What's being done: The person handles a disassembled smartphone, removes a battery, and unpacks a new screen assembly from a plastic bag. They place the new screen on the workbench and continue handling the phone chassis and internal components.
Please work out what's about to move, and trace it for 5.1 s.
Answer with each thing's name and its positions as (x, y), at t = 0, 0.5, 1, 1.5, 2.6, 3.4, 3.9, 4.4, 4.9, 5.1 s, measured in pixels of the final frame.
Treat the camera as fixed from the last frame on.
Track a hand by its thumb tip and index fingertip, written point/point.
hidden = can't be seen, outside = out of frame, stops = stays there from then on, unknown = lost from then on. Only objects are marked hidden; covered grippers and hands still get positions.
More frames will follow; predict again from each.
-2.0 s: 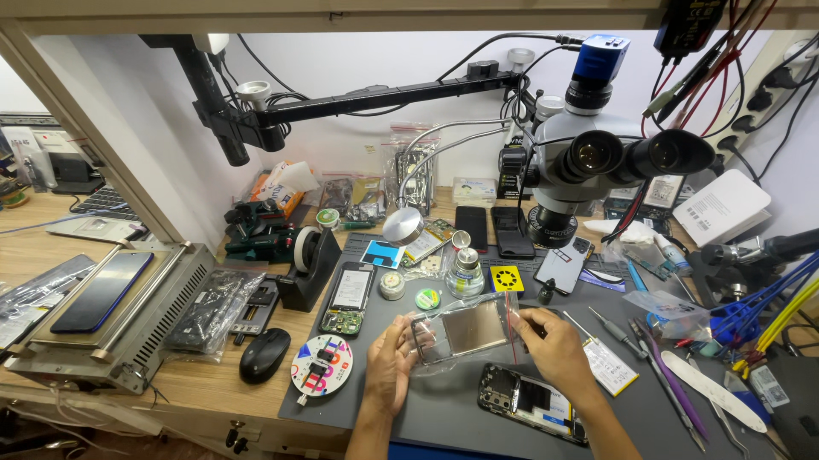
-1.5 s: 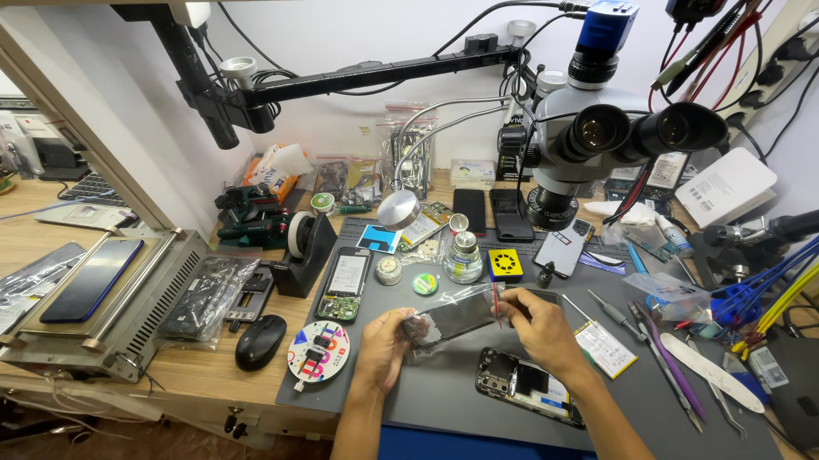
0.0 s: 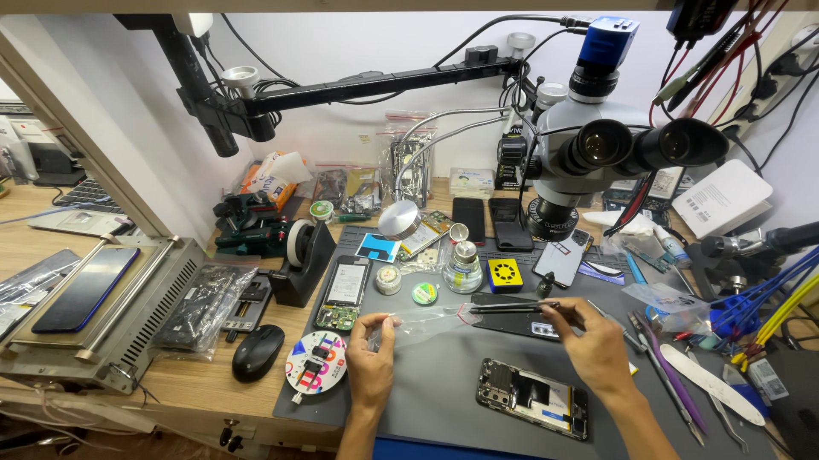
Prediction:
phone screen assembly with silver backing: (514, 307) (551, 299) (629, 349) stops
clear zip bag with red seal: (420, 327) (427, 321) (423, 311) (446, 318) (476, 300) (484, 304) (455, 287) (401, 327) (393, 330) (389, 326)
black phone back cover: (518, 319) (518, 319) (518, 319) (518, 319) (518, 319) (518, 319) (518, 319) (520, 317) (503, 331) (495, 333)
left hand: (388, 322)/(390, 318) (384, 323)/(385, 316) (390, 325)/(388, 316) (403, 325)/(403, 316) (428, 308)/(426, 293) (472, 309)/(468, 295) (442, 305)/(445, 300) (386, 343)/(392, 336) (377, 342)/(384, 335) (377, 341)/(383, 339)
right hand: (545, 318)/(545, 306) (592, 326)/(591, 322) (663, 385)/(688, 360) (578, 367)/(582, 346) (530, 304)/(529, 306) (529, 303)/(529, 309) (549, 298)/(543, 294) (539, 342)/(539, 300) (523, 354)/(524, 315) (521, 355)/(524, 313)

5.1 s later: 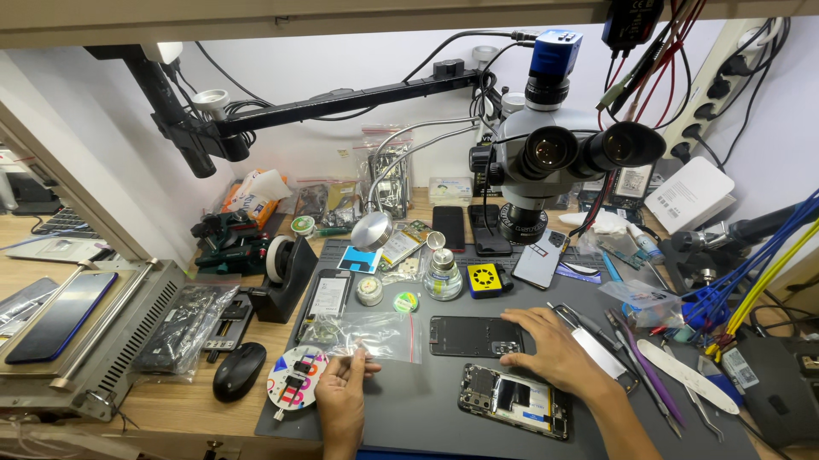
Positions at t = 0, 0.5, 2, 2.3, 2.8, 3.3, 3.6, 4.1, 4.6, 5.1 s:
phone screen assembly with silver backing: (595, 349) (577, 347) (586, 349) stops
gray precision screwdriver: (616, 337) (616, 337) (616, 337) (616, 337) (616, 337) (616, 337) (616, 337) (616, 337) (590, 319) (596, 362)
left hand: (359, 353)/(366, 350) (374, 361)/(369, 389) (444, 388)/(463, 382) (447, 389)/(464, 391) (447, 391)/(462, 390) (433, 382)/(457, 370) (436, 377)/(451, 368) (437, 376)/(448, 369) (468, 344)/(469, 337) (469, 325)/(471, 322)
right hand: (503, 358)/(504, 316) (575, 380)/(585, 347) (483, 387)/(486, 383) (476, 404)/(479, 399) (516, 373)/(522, 379) outside outside (630, 362)/(627, 353) (602, 326)/(607, 324) (594, 371)/(595, 347)

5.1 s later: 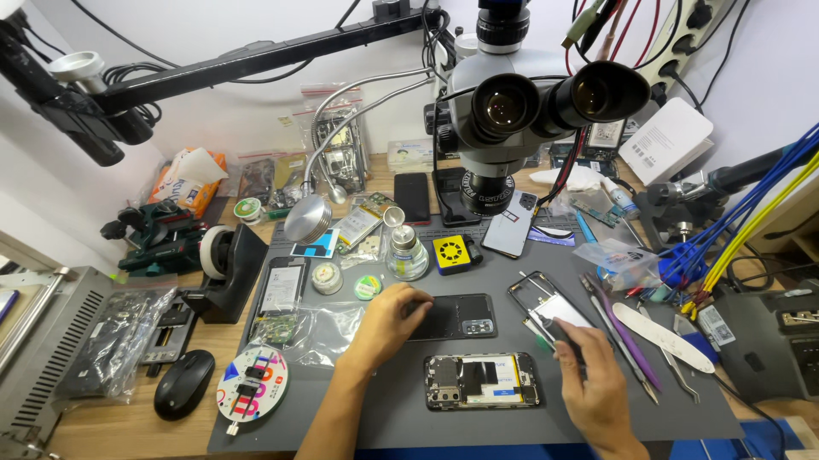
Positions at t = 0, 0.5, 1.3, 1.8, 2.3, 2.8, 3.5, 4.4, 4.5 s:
gray precision screwdriver: (563, 336) (595, 332) (591, 333) (579, 332) (571, 332) (571, 333) (532, 339) (467, 354) (467, 353)
left hand: (429, 307)/(432, 303) (448, 333)/(447, 330) (428, 307)/(429, 301) (429, 314)/(426, 310) (433, 318)/(432, 314) (454, 326)/(454, 330) (412, 333)/(404, 320) (407, 345)/(405, 331) (406, 346)/(404, 330)
right hand: (561, 347)/(562, 322) (597, 348)/(601, 327) (594, 346)/(597, 328) (581, 346)/(585, 326) (575, 347)/(577, 325) (574, 346)/(577, 325) (531, 355)/(531, 332) (468, 364)/(465, 348) (466, 365)/(464, 348)

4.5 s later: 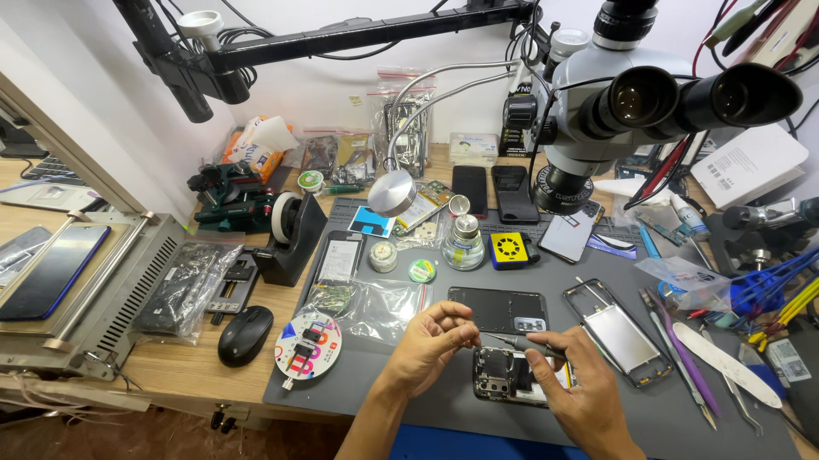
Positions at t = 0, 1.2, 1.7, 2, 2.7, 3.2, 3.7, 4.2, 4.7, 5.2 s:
gray precision screwdriver: (532, 345) (530, 347) (527, 338) (579, 337) (543, 348) (521, 349) (507, 349) (512, 353) (512, 352) (522, 345)
left hand: (471, 329)/(468, 314) (482, 339)/(472, 325) (485, 344)/(475, 320) (479, 368)/(492, 362) (486, 386)/(493, 371) stops
right hand: (532, 356)/(530, 339) (528, 356)/(526, 341) (535, 344)/(534, 330) (586, 342)/(584, 333) (542, 365)/(566, 339) (520, 366)/(532, 339) (516, 365)/(515, 340) (525, 363)/(522, 346) (521, 364)/(519, 345) (517, 371)/(534, 333)

